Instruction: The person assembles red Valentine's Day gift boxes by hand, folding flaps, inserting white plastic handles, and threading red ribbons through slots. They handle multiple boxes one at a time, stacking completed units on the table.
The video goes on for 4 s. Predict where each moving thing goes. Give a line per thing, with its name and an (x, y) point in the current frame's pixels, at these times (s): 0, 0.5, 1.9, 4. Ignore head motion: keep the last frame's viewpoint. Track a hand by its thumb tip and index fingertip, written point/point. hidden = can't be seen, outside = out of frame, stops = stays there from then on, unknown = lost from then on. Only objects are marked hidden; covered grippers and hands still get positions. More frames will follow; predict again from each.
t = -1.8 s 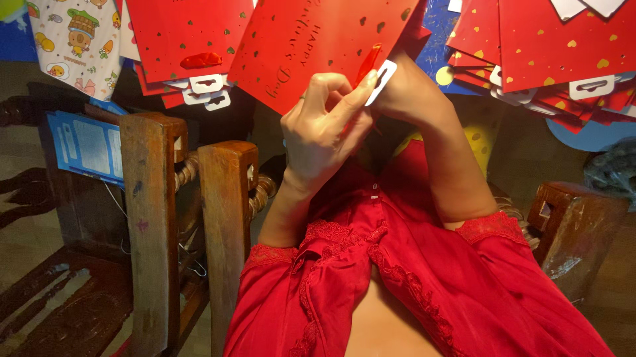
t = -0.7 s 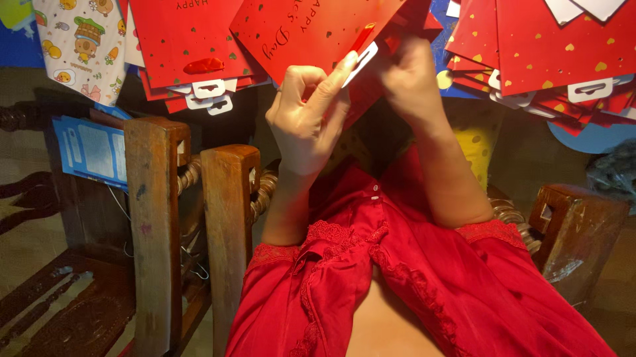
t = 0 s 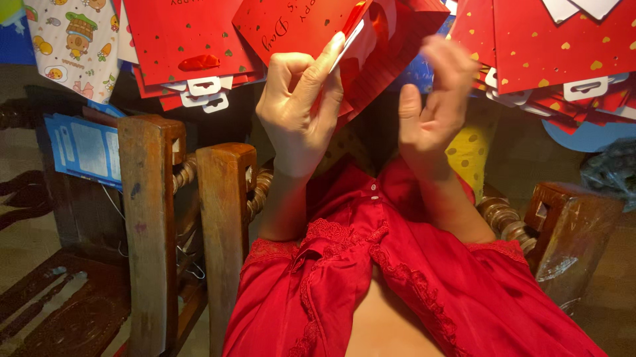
red Valentine's gift bag: (328, 30) (335, 39) (182, 23) outside
red Valentine's gift bag: (564, 43) (564, 43) (564, 43) outside
left hand: (338, 69)/(336, 38) (364, 117)/(377, 98) (265, 59)/(232, 40) (376, 29)/(395, 1)
right hand: (403, 82)/(430, 45) (412, 55)/(404, 35) (314, 60)/(301, 33) unknown

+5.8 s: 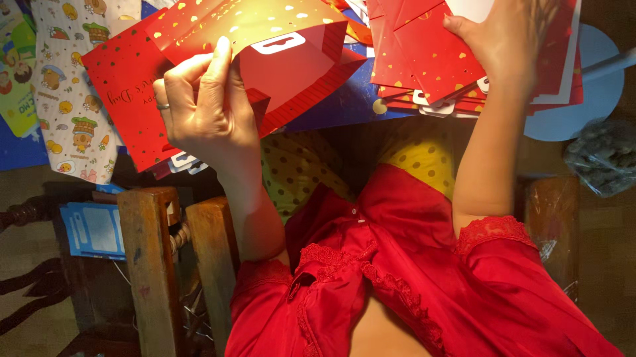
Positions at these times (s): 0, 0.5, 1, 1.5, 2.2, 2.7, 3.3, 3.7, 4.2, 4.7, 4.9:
red Valentine's gift bag: (263, 50) (281, 76) (305, 52) (302, 64) (308, 105) (334, 54) (307, 45) (302, 56) (303, 49) (271, 54) (309, 57)
white cardboard insert: (475, 10) (478, 15) (408, 15) (301, 15) (312, 99) (328, 98) (313, 90) (299, 93) (300, 93) hidden hidden
left hand: (233, 56)/(225, 39) (234, 64)/(222, 47) outside/(236, 10) (261, 33)/(242, 53) (243, 130)/(229, 76) (245, 98)/(230, 41) (205, 95)/(185, 34) (208, 118)/(189, 69) (226, 120)/(208, 68) (257, 133)/(197, 76) (239, 130)/(229, 71)

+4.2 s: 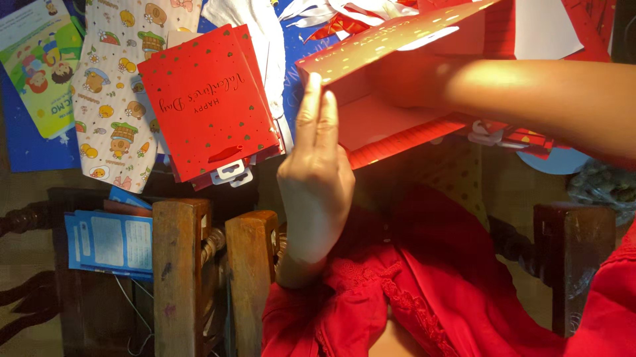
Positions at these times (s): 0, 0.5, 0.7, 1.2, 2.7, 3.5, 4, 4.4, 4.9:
red Valentine's gift bag: (402, 79) (416, 82) (412, 86) (390, 102) (382, 105) (361, 103) stops
left hand: (327, 141)/(327, 91) (366, 157)/(305, 96) (345, 152)/(319, 93) (349, 111)/(308, 76) (378, 118)/(356, 91) (362, 96)/(334, 74) (354, 92)/(331, 71) (351, 98)/(329, 75) (343, 101)/(337, 91)
right hand: (376, 87)/(384, 85) (517, 53)/(491, 50) (481, 47)/(477, 24) (438, 76)/(445, 37) (414, 98)/(403, 86) unknown

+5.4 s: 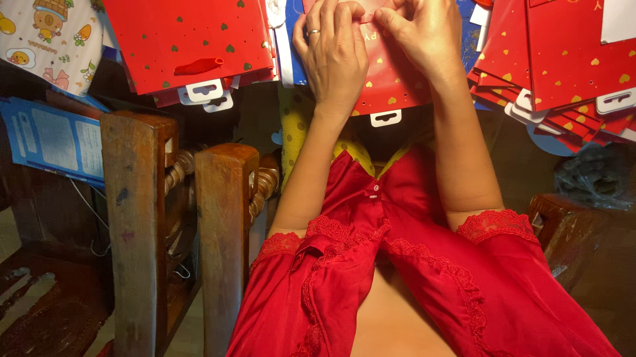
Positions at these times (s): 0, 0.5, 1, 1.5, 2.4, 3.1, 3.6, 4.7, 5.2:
red Valentine's gift bag: (376, 40) (376, 40) (376, 40) (376, 40) (376, 40) (376, 40) (376, 40) (376, 40) (380, 53)
small round clear sticker: (366, 22) (365, 22) (365, 22) (370, 22) (369, 20) (375, 21) (375, 21) (379, 30) (379, 30)
left hand: (358, 22)/(357, 13) (360, 19)/(352, 11) (361, 19)/(352, 12) (362, 21)/(354, 13) (363, 19)/(354, 11) (362, 20)/(355, 14) (363, 22)/(356, 16) (367, 18)/(357, 10) (379, 64)/(356, 14)
right hand: (379, 13)/(394, 9) (376, 11)/(389, 7) (374, 11)/(387, 11) (380, 9)/(391, 7) (374, 3)/outside (377, 20)/(396, 10) (378, 22)/(395, 10) unknown

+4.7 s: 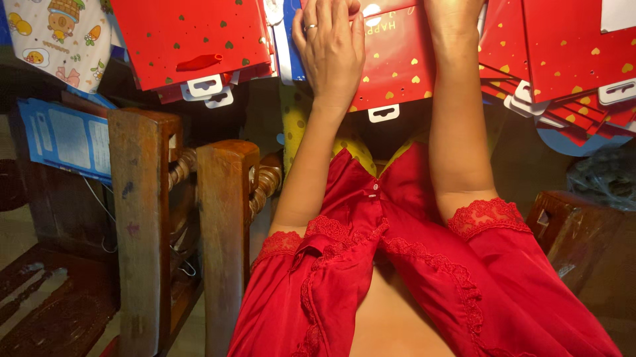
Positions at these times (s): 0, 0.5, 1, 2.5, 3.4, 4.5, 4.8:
red Valentine's gift bag: (373, 38) (372, 42) (368, 30) (374, 47) (384, 62) (377, 56) (378, 55)
red ribbon handle: hidden hidden hidden (423, 92) (392, 117) (373, 83) (367, 80)
left hand: (363, 12)/(353, 4) (377, 59)/(352, 8) (375, 40)/outside (401, 109)/(397, 104) (370, 104)/(362, 75) (358, 74)/(357, 69) (361, 81)/(354, 79)

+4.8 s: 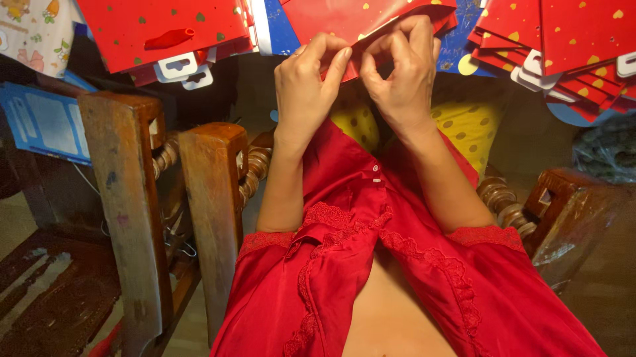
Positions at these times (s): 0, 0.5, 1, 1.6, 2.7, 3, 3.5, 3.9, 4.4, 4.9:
red Valentine's gift bag: (368, 18) (365, 3) (368, 10) (384, 27) (367, 22) (366, 21) (365, 26) (357, 27) (360, 26) (364, 21)
red ribbon handle: (356, 48) (354, 51) (340, 39) (356, 55) (423, 36) (426, 30) (380, 34) (395, 48) (408, 53) (396, 63)
red ribbon handle: hidden hidden hidden hidden hidden hidden hidden hidden (476, 31) (467, 39)
left hand: (348, 49)/(341, 47) (352, 44)/(350, 39) (313, 34)/(315, 33) (277, 8)/(289, 7) (422, 25)/(412, 31) (425, 22)/(410, 22) outside/(390, 6) (395, 23)/(399, 20) (401, 47)/(396, 38) (385, 84)/(381, 65)
right hand: (367, 59)/(375, 52) (366, 55)/(373, 37) (377, 50)/(384, 32) (420, 63)/(424, 46) (426, 53)/(432, 31) (426, 69)/(432, 37) (431, 37)/(434, 37) (461, 36)/(458, 39) (515, 25)/(510, 29) (494, 37)/(489, 35)

